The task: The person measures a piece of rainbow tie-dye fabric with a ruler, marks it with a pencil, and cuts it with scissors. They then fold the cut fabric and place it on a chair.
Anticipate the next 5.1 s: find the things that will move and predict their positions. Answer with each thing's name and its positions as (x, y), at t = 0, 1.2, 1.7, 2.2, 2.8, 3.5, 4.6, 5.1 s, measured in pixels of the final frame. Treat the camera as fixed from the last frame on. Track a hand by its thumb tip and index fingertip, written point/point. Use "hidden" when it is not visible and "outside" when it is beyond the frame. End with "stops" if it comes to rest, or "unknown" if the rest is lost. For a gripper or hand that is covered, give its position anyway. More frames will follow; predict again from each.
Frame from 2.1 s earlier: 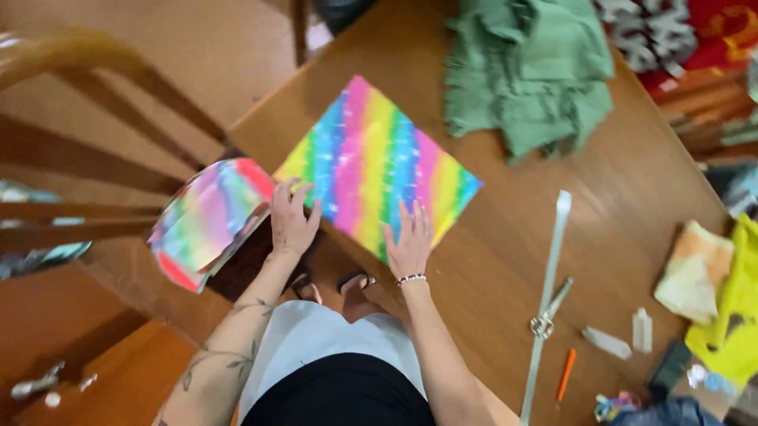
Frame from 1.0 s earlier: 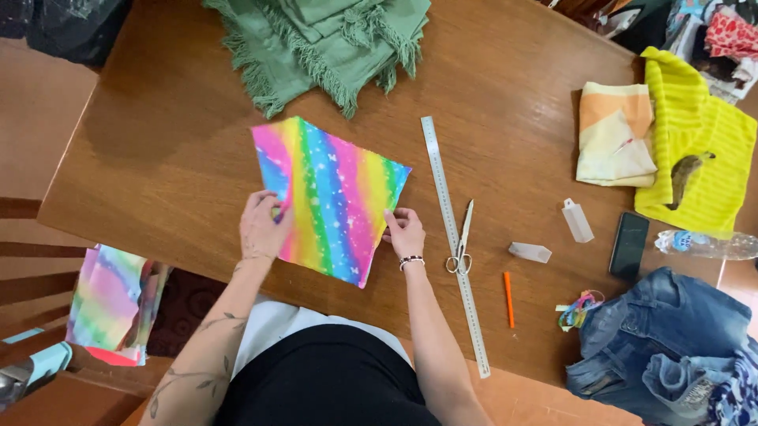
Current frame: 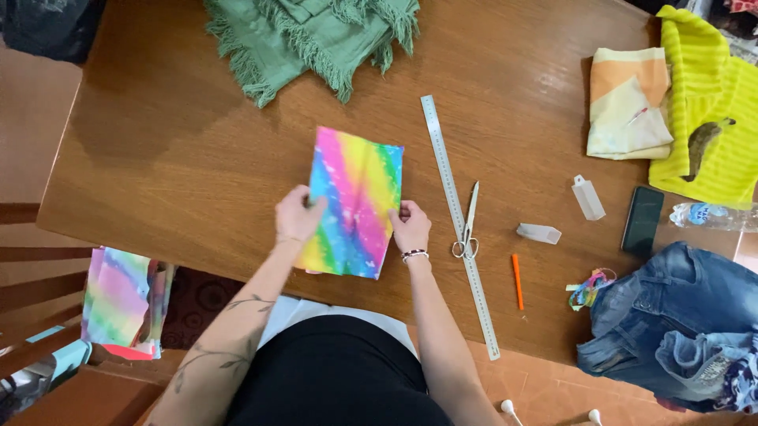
rainbow tie-dye fabric piece: (353, 205) (370, 205) (373, 207) (371, 206) (369, 211) (374, 214) (360, 224) (366, 225)
left hand: (325, 201)/(316, 202) (361, 231)/(363, 202) (363, 231)/(364, 203) (334, 204)/(319, 189) (332, 204)/(330, 205) (330, 169)/(326, 184) (350, 242)/(350, 204) (351, 223)/(345, 182)
right hand: (391, 210)/(396, 205) (391, 202)/(397, 197) (403, 205)/(416, 199) (391, 213)/(426, 201) (404, 220)/(407, 216) (406, 217)/(410, 213) (357, 229)/(369, 200) (385, 225)/(412, 204)

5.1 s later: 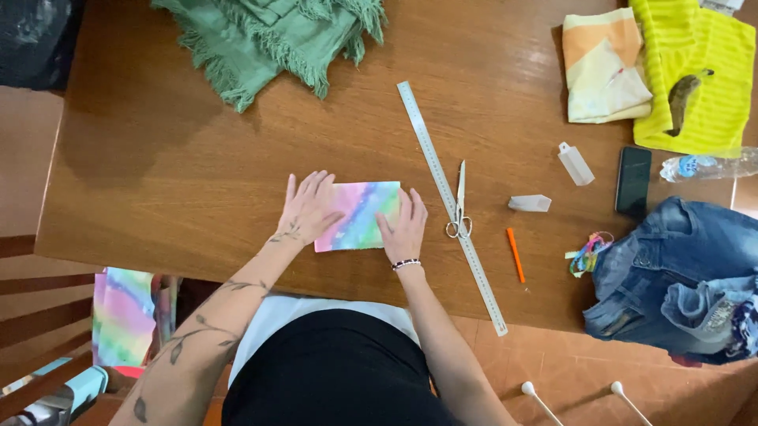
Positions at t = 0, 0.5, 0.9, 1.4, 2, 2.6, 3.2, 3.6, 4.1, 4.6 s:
rainbow tie-dye fabric piece: (358, 217) (344, 236) (219, 270) (147, 326) (134, 311) stops
left hand: (342, 215)/(332, 176) (330, 246)/(325, 230) (180, 297)/(175, 288) (136, 359)/(124, 364) (104, 353)/(101, 360) (306, 284)/(285, 238) (437, 281)/(448, 239) (445, 315)/(448, 317) (411, 256)/(395, 257) (403, 271)/(403, 267)
right hand: (376, 213)/(400, 190) (366, 230)/(374, 222) (239, 259)/(241, 242) (146, 304)/(146, 291) (139, 315)/(131, 287) (375, 260)/(391, 238) (470, 246)/(483, 236) (478, 259)/(485, 255) (494, 245)/(508, 238) (510, 272)/(521, 268)

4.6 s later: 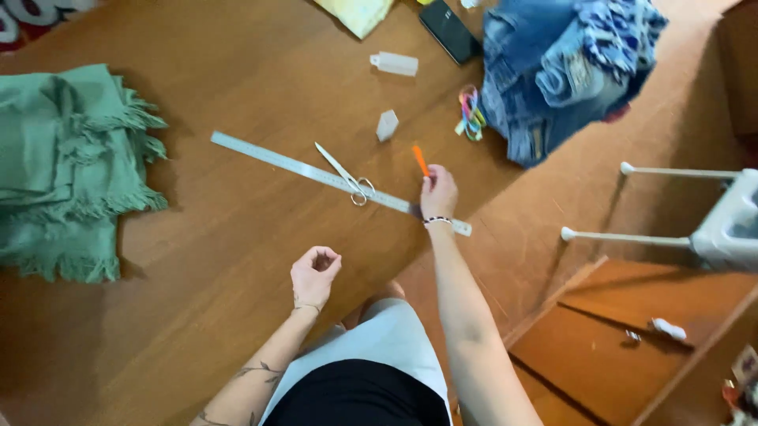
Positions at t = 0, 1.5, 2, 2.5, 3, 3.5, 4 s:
long metal ruler: (341, 183) (341, 183) (351, 178) (353, 175) (337, 148) (314, 133) (291, 160)
silver scissors: (347, 178) (347, 178) (347, 178) (347, 178) (367, 151) (372, 140) (340, 154)
orange pen: (423, 166) (451, 97) stops
clear plastic case base: (386, 125) (400, 120) (399, 124) (399, 115) stops
clear plastic case cover with tab: (394, 63) (400, 114) (397, 120) (401, 110) stops
left hand: (340, 259)/(336, 257) (408, 130)/(395, 113) (362, 176)/(341, 164) (348, 193)/(334, 175) (345, 158)/(315, 141) (353, 169)/(307, 138) (297, 296)/(238, 291)
right hand: (426, 178)/(428, 168) (404, 123)/(397, 105) (394, 136)/(395, 114) (383, 177)/(376, 173) (379, 173)/(370, 159) (381, 172)/(370, 147) (275, 195)/(262, 180)

